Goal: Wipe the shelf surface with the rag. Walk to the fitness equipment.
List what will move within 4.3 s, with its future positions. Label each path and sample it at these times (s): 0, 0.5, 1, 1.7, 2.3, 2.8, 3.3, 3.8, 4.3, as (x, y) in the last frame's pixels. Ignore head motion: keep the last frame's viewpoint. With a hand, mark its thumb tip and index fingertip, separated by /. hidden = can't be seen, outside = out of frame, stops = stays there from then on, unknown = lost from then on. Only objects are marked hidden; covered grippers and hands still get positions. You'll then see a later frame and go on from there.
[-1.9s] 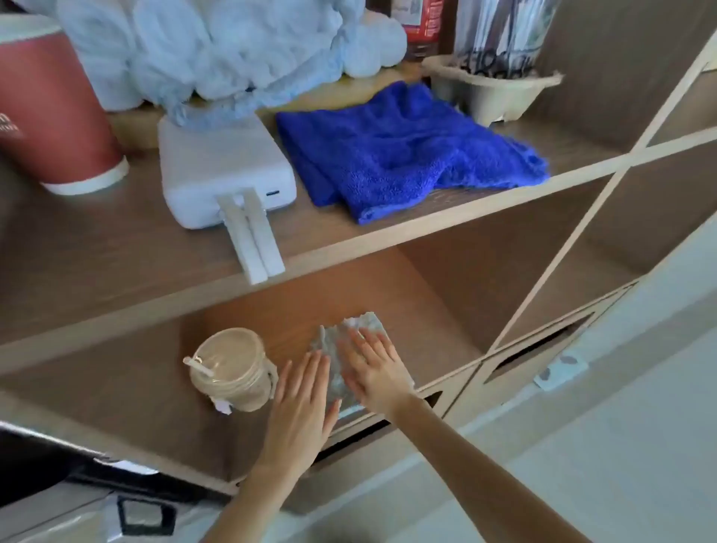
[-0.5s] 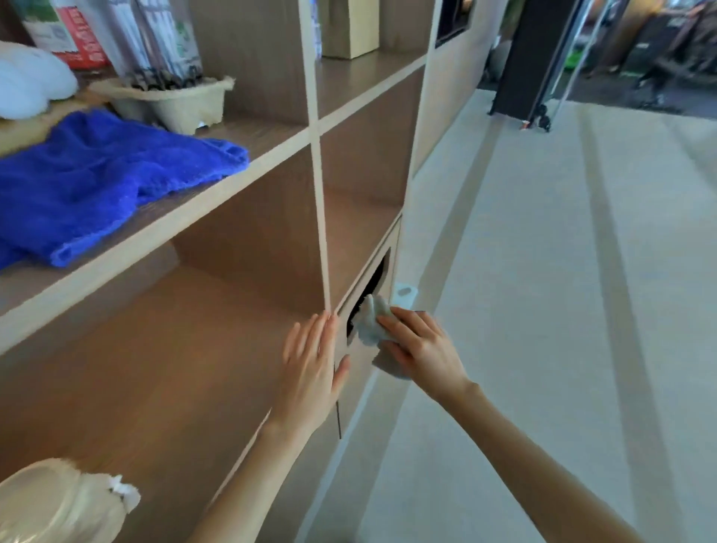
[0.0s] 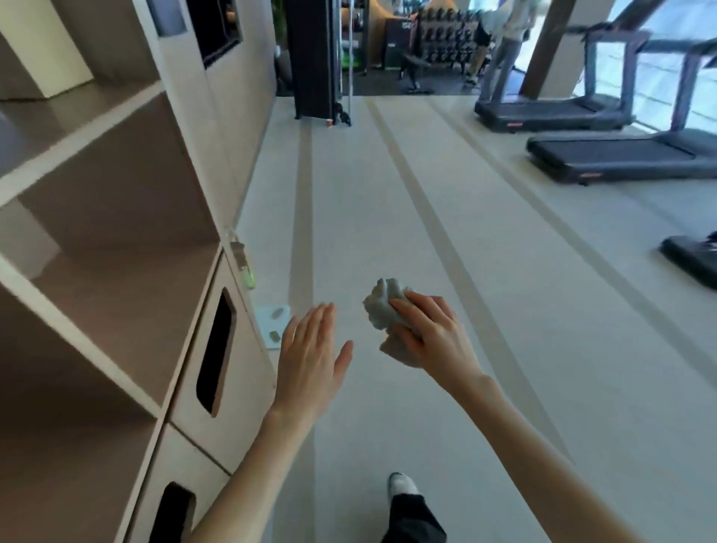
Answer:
light blue-grey rag: (393, 319) (470, 203) (465, 156) (446, 101) (459, 95) (467, 88) (478, 79) (484, 70) (470, 58)
left hand: (348, 338)/(328, 309) (432, 211)/(414, 198) (440, 159)/(426, 153) (429, 105)/(421, 101) (448, 94)/(442, 90) (459, 86)/(455, 82) (470, 80)/(466, 77) (477, 69)/(471, 69) (463, 59)/(457, 58)
right hand: (398, 323)/(398, 300) (473, 204)/(474, 191) (467, 158)/(468, 147) (448, 100)/(447, 98) (462, 93)/(461, 92) (469, 88)/(469, 86) (479, 78)/(479, 78) (485, 68)/(484, 69) (472, 56)/(471, 57)

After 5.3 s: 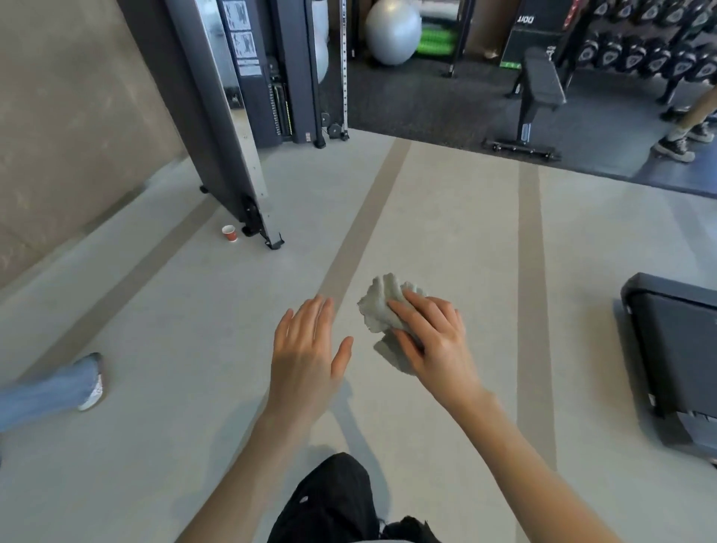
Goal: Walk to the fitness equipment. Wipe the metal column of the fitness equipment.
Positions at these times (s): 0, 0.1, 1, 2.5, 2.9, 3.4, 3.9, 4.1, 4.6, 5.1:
light blue-grey rag: (391, 318) (381, 281) (301, 101) outside outside outside outside outside outside outside
left hand: (345, 334)/(326, 304) (338, 295)/(318, 272) (277, 103)/(263, 103) outside outside outside outside outside (193, 1)/outside (188, 2)/outside
right hand: (399, 322)/(394, 303) (387, 282)/(382, 267) (305, 101)/(301, 94) outside outside outside outside outside outside outside

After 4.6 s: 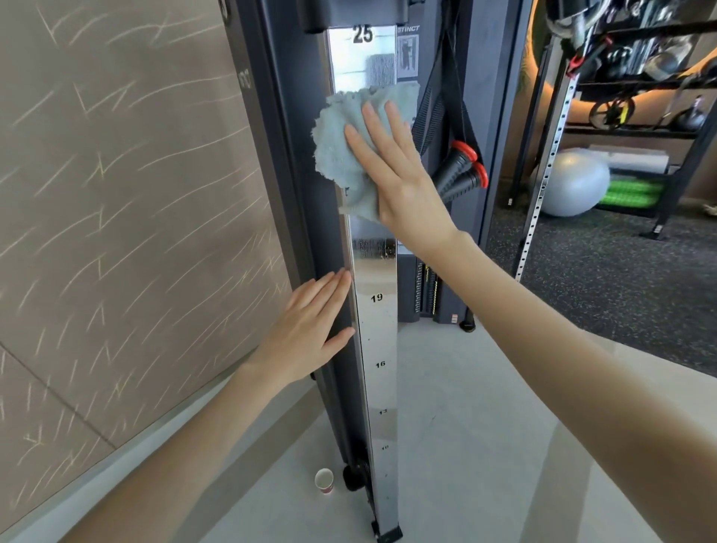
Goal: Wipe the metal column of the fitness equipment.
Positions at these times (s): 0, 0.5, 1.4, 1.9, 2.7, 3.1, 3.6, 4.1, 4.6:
light blue-grey rag: (361, 146) (367, 158) (365, 183) (362, 162) (371, 248) (378, 289) (380, 342) (383, 366) (392, 337)
left hand: (353, 325)/(344, 274) (343, 325)/(345, 278) (351, 332)/(347, 285) (358, 335)/(347, 282) (356, 335)/(345, 285) (342, 327)/(348, 283) (344, 331)/(370, 299) (342, 324)/(370, 303) (346, 334)/(376, 311)
right hand: (367, 171)/(361, 126) (376, 178)/(367, 141) (384, 201)/(366, 168) (391, 177)/(362, 146) (390, 258)/(372, 228) (366, 300)/(382, 271) (372, 361)/(367, 348) (380, 383)/(384, 359) (371, 334)/(391, 317)

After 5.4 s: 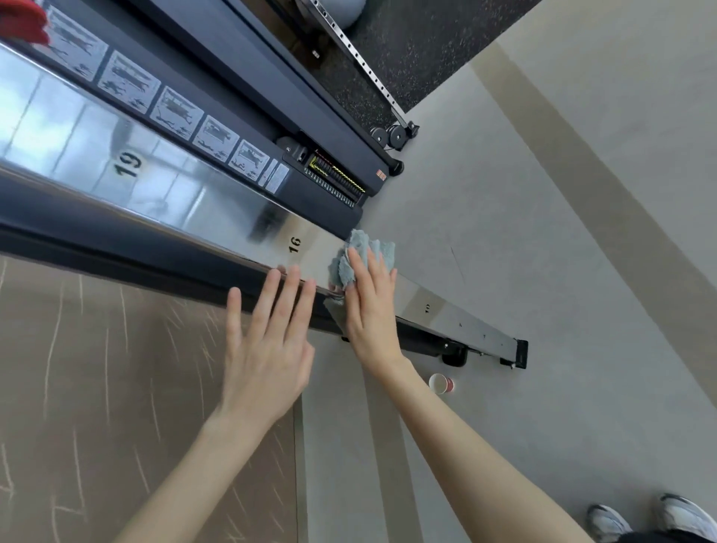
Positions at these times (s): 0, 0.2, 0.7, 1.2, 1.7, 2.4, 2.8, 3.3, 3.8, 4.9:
light blue-grey rag: (361, 271) (348, 255) (381, 270) (418, 294) (451, 312) (473, 322) (487, 332) (496, 338) (496, 338) (516, 352)
left hand: (290, 325)/(301, 270) (292, 321)/(297, 270) (342, 319)/(351, 278) (381, 341)/(387, 304) (422, 342)/(426, 313) (461, 350)/(456, 321) (469, 361)/(465, 334) (478, 362)/(475, 337) (483, 358)/(480, 337) (493, 362)/(487, 342)
right hand: (354, 280)/(351, 247) (327, 270)/(325, 239) (368, 280)/(368, 253) (411, 302)/(409, 277) (452, 316)/(447, 295) (468, 326)/(466, 307) (486, 338)/(482, 321) (495, 342)/(492, 327) (497, 343)/(490, 329) (519, 351)/(516, 341)

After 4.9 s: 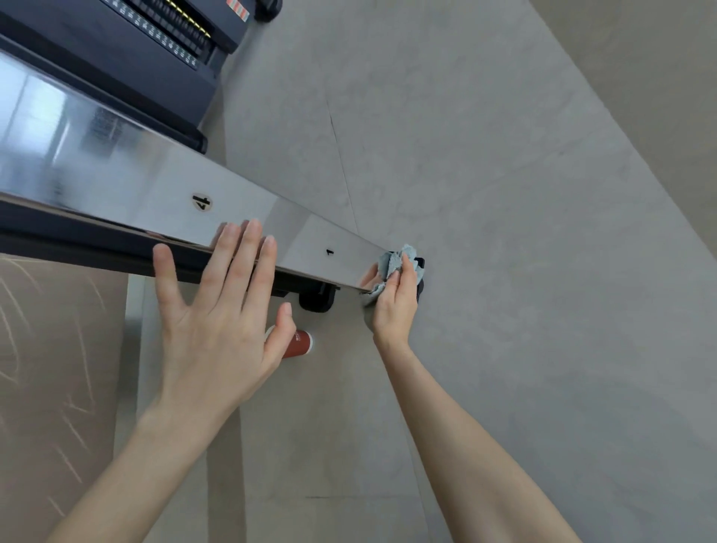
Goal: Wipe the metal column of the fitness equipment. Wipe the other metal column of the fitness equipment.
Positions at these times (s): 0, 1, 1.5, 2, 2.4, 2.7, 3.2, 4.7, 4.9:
light blue-grey rag: (393, 277) (254, 197) outside (269, 228) hidden hidden hidden hidden hidden
left hand: (272, 288)/(253, 229) (146, 268)/(68, 154) unknown
right hand: (395, 271)/(399, 256) (242, 209)/(246, 167) outside (280, 226)/(270, 185) unknown

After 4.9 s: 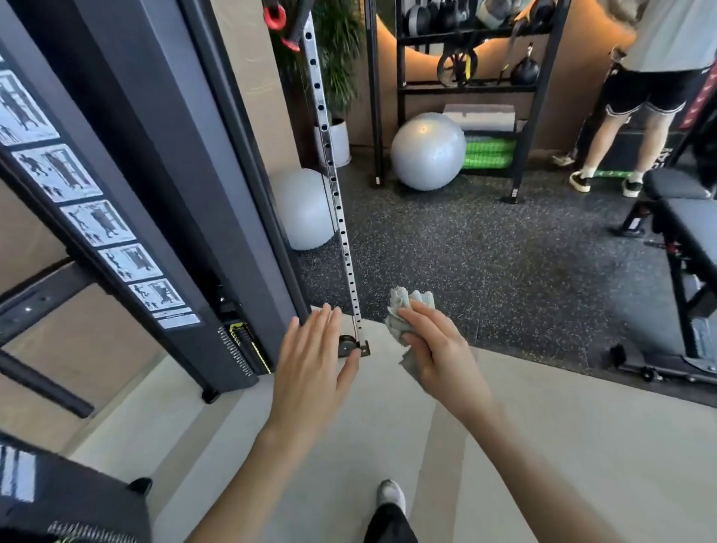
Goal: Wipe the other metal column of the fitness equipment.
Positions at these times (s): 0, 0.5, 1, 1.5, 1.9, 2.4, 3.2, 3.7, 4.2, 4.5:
light blue-grey rag: (410, 321) (400, 187) (378, 129) (329, 20) outside (312, 19) (319, 66) (322, 82) (329, 116) (328, 111)
left hand: (354, 345)/(331, 312) (372, 192)/(356, 175) (354, 124)/(334, 107) (322, 85)/(305, 54) (323, 79)/(307, 46) (323, 79)/(308, 46) (313, 87)/(297, 57) (313, 94)/(299, 64) (323, 109)/(319, 78) (320, 121)/(324, 96)
right hand: (411, 331)/(402, 313) (400, 189)/(394, 182) (379, 127)/(369, 121) (331, 24)/(325, 7) outside (312, 27)/(305, 8) (315, 73)/(311, 54) (319, 90)/(317, 69) (328, 121)/(325, 106) (327, 112)/(322, 102)

